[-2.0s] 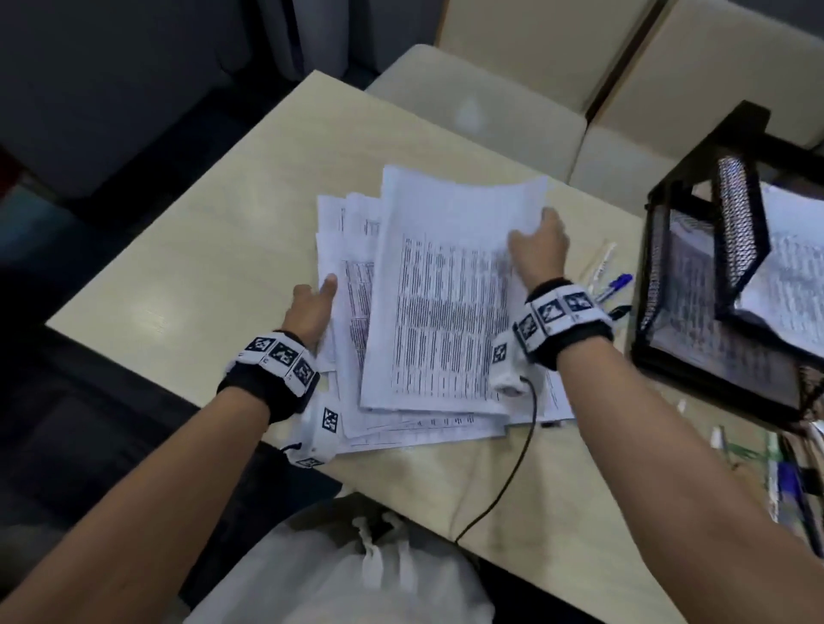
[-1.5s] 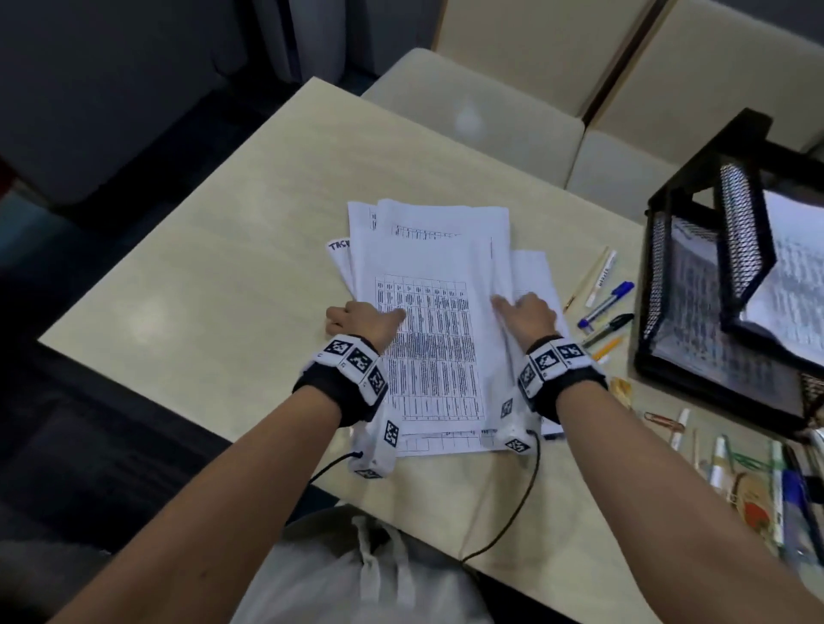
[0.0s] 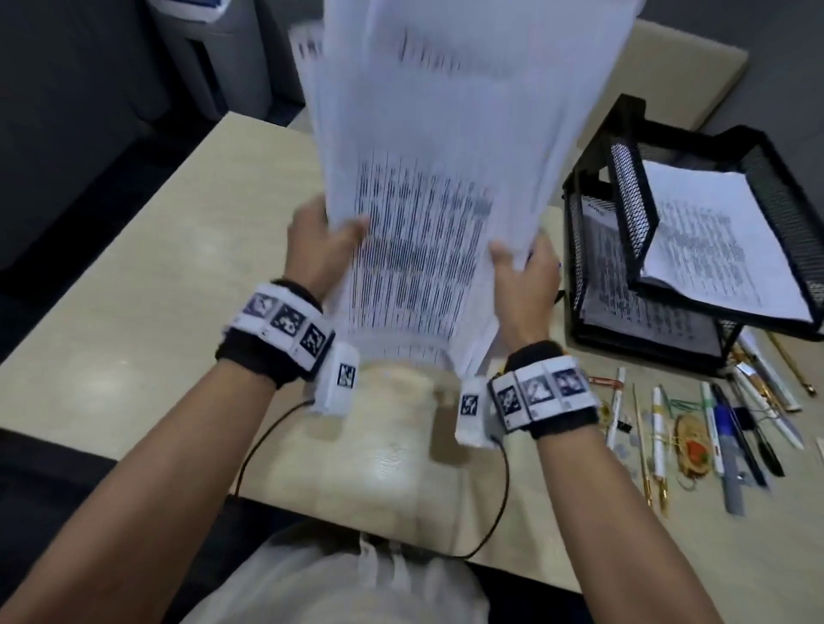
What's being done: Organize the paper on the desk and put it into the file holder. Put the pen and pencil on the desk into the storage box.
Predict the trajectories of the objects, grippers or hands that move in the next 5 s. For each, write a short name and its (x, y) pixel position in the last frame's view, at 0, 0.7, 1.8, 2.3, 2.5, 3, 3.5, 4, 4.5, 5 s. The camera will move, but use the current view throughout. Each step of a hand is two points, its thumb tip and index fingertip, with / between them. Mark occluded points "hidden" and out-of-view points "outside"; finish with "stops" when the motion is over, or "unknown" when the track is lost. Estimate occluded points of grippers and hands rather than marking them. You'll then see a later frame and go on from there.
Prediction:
stack of printed papers: (431, 180) (415, 253) (557, 137) (654, 187) (626, 215) (642, 221) stops
grey marker with blue cap: (727, 457) (727, 457) (727, 457) (727, 457) (727, 457) (727, 457) (736, 438) (672, 375) (675, 405) (663, 400)
white pen with green band: (712, 427) (712, 427) (712, 427) (712, 427) (712, 427) (712, 427) (712, 427) (714, 409) (718, 413) hidden
left hand: (366, 217)/(363, 204) (330, 166)/(327, 131) (562, 153)/(567, 147) (700, 218)/(712, 182) (677, 242)/(675, 214) (742, 286)/(727, 260) (683, 394)/(686, 406) (698, 383)/(703, 393) (711, 389)/(728, 404) (693, 401)/(715, 410)
right hand: (497, 241)/(505, 221) (519, 238)/(538, 167) (646, 292)/(649, 267) outside/(815, 263) (788, 296)/(795, 272) outside (754, 475)/(747, 480) (740, 444)/(722, 449) (742, 440)/(761, 455) (753, 454)/(758, 456)

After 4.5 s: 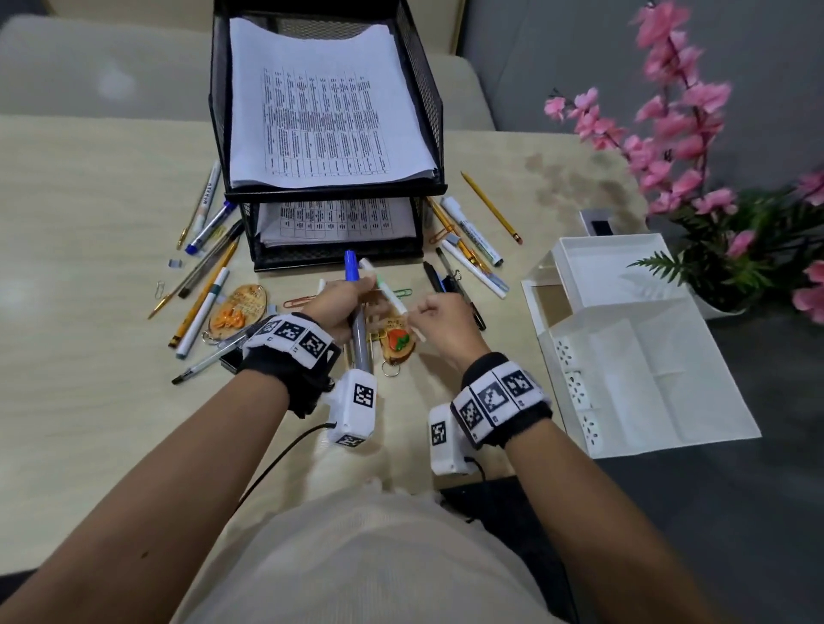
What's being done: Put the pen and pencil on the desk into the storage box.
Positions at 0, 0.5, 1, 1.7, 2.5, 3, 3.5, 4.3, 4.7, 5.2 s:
grey marker with blue cap: (355, 302) (348, 301) (371, 292) (491, 260) (569, 290) (661, 243) (666, 266) (736, 318) (672, 337) (661, 324)
black pen: (434, 278) (437, 293) (402, 311) (521, 303) (605, 305) (659, 307) (673, 332) (646, 320) stops
clear pen with black cap: (463, 292) (463, 292) (463, 292) (578, 288) (719, 339) (688, 321) (661, 305) stops
left hand: (376, 275)/(385, 285) (370, 291)/(383, 294) (389, 267)/(407, 273) (528, 258)/(535, 267) (595, 299)/(581, 301) (700, 270)/(689, 283) (696, 279)/(675, 301) (704, 250)/(687, 266) (681, 283)/(683, 261) (684, 261)/(684, 261)
right hand: (406, 314)/(407, 325) (446, 320)/(458, 319) (426, 328)/(421, 333) (591, 294)/(590, 291) (770, 331)/(759, 337) (662, 318)/(659, 308) (678, 327)/(675, 327) (810, 287)/(819, 281) (714, 309)/(719, 314) (709, 310)/(708, 317)

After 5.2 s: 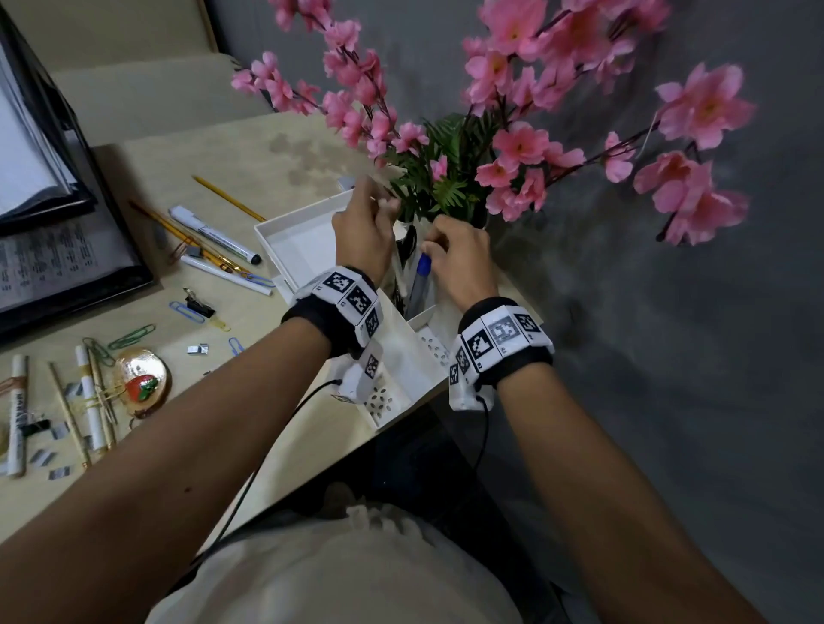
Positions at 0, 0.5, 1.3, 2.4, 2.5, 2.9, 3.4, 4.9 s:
white pen with green band: hidden (393, 248) (374, 273) stops
thick white marker: (215, 234) (215, 234) (209, 230) (76, 321) (77, 318) (123, 307) (68, 322) (390, 252)
yellow pencil: (229, 198) (229, 198) (229, 198) (230, 197) (220, 204) (124, 311) (63, 322) (393, 279)
yellow pencil: (178, 234) (178, 234) (178, 234) (178, 234) (178, 234) (178, 234) (173, 241) (436, 220)
left hand: (382, 202)/(386, 203) (362, 267)/(379, 204) (65, 294)/(83, 287) (58, 268)/(54, 271) (61, 271)/(59, 273) (98, 258)/(107, 258) (52, 285)/(54, 273) (425, 255)/(434, 262)
right hand: (428, 241)/(432, 247) (418, 252)/(399, 223) (225, 250)/(229, 243) (234, 234)/(240, 224) (241, 243)/(246, 225) (146, 317)/(141, 292) (202, 261)/(208, 256) (426, 208)/(419, 209)

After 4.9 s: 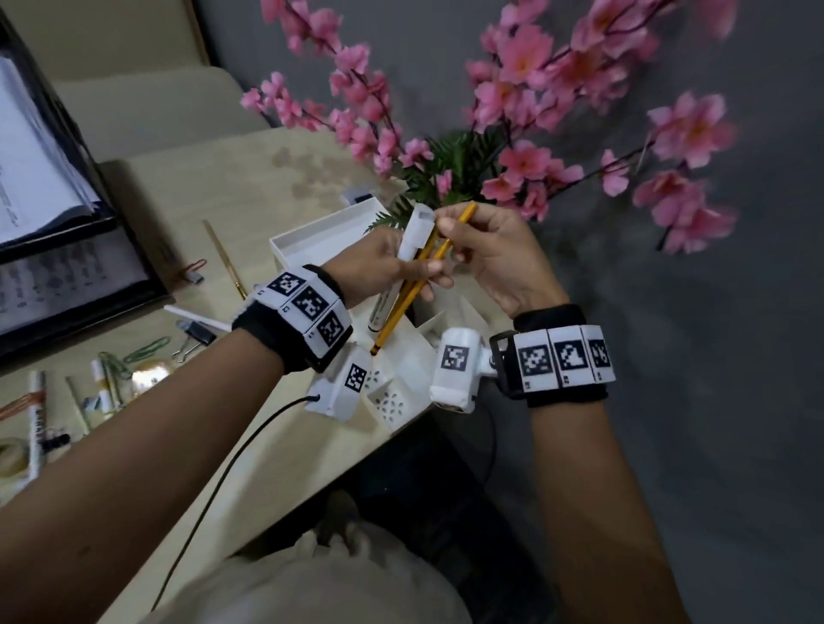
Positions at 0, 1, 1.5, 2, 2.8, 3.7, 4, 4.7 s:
thick white marker: (403, 264) (400, 286) (401, 282) stops
yellow pencil: (412, 289) (417, 272) stops
yellow pencil: (451, 234) (425, 262) hidden hidden hidden hidden hidden hidden
wide wooden paintbrush: (225, 260) (225, 260) (225, 260) (237, 258) (145, 281) outside (30, 349) (33, 357)
gold-tipped paintbrush: (89, 449) (89, 449) (89, 449) (89, 449) hidden (74, 431) (86, 429) outside
thin wooden paintbrush: (49, 461) (49, 461) (49, 461) (49, 461) (49, 461) (49, 461) (49, 461) (24, 467)
left hand: (438, 266)/(448, 273) (399, 266)/(398, 234) (279, 245)/(291, 226) (68, 335)/(93, 338) (98, 304)/(126, 337) outside outside/(1, 415) outside
right hand: (441, 223)/(435, 224) (420, 246)/(417, 231) (346, 200)/(339, 176) (238, 292)/(246, 286) (218, 300)/(206, 312) (106, 468)/(109, 471) (137, 432)/(156, 422) (97, 481)/(108, 477)

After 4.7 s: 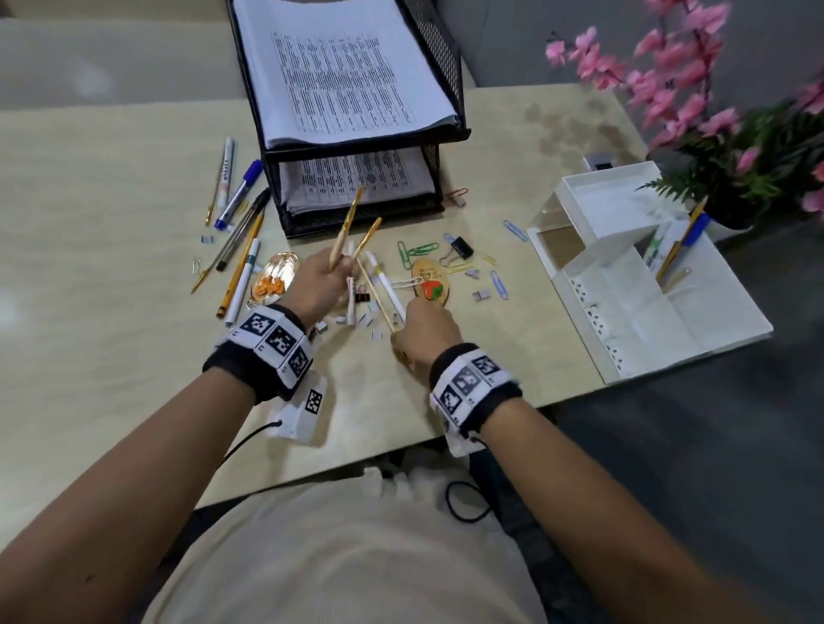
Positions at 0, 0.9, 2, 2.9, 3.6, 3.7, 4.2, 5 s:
wide wooden paintbrush: (344, 232) (692, 189) (718, 276) (735, 293) (734, 242) (720, 233) (701, 247) hidden
gold-tipped paintbrush: (363, 244) (710, 205) (746, 298) hidden (694, 279) stops
thin wooden paintbrush: (379, 301) (805, 267) (725, 317) stops
white marker with yellow band: (388, 287) (388, 287) (388, 287) (388, 287) (388, 287) (388, 287) (388, 287) (378, 272)
left hand: (349, 254)/(358, 273) (718, 218)/(711, 243) (742, 285)/(728, 284) (749, 217)/(726, 237) (690, 231)/(684, 215) (683, 232)/(674, 229) (677, 238)/(680, 207) (277, 284)/(287, 284)
right hand: (400, 332)/(404, 332) outside (801, 283)/(794, 277) (809, 287)/(793, 286) (819, 179)/(794, 174) (794, 165)/(776, 164) (762, 188)/(733, 168) (395, 292)/(395, 289)

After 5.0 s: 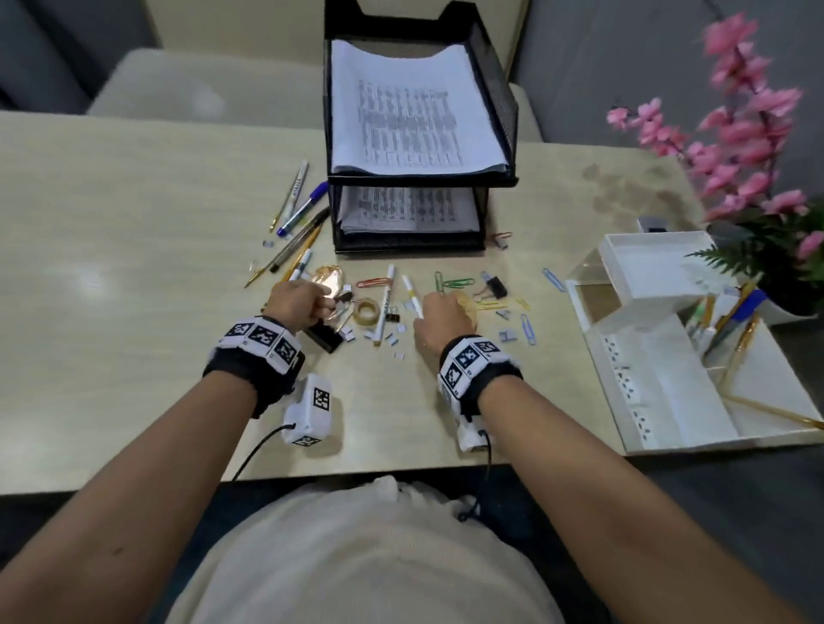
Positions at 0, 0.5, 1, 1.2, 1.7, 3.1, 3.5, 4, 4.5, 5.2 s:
white marker with yellow band: (413, 297) (332, 286) (261, 301) (289, 299) (182, 267) (286, 256) (523, 245) (740, 275) (767, 273) (797, 251)
white marker with brown band: (384, 305) (391, 299) (399, 293) (345, 279) (194, 282) (290, 267) (536, 240) (764, 278) (790, 268) outside
white marker with blue band: (300, 266) (300, 266) (300, 266) (296, 277) (286, 305) (295, 279) (525, 290) (762, 306) (784, 299) (817, 287)
orange-yellow pencil: (300, 255) (300, 255) (300, 255) (300, 255) (300, 255) (356, 250) (631, 291) (804, 315) (753, 336) (753, 336)
left hand: (320, 292)/(329, 293) (327, 251)/(329, 272) (275, 270)/(282, 274) (295, 254)/(311, 264) (191, 244)/(191, 253) (297, 239)/(309, 265) (545, 256)/(545, 278) (770, 304)/(754, 310) (761, 305)/(751, 297) outside/(818, 288)
right hand: (425, 318)/(427, 315) (348, 299)/(344, 298) (386, 291)/(396, 296) (339, 271)/(338, 279) (285, 276)/(297, 271) (346, 260)/(349, 271) (610, 293)/(589, 305) (746, 335)/(736, 341) (786, 323)/(779, 321) (782, 315)/(775, 316)

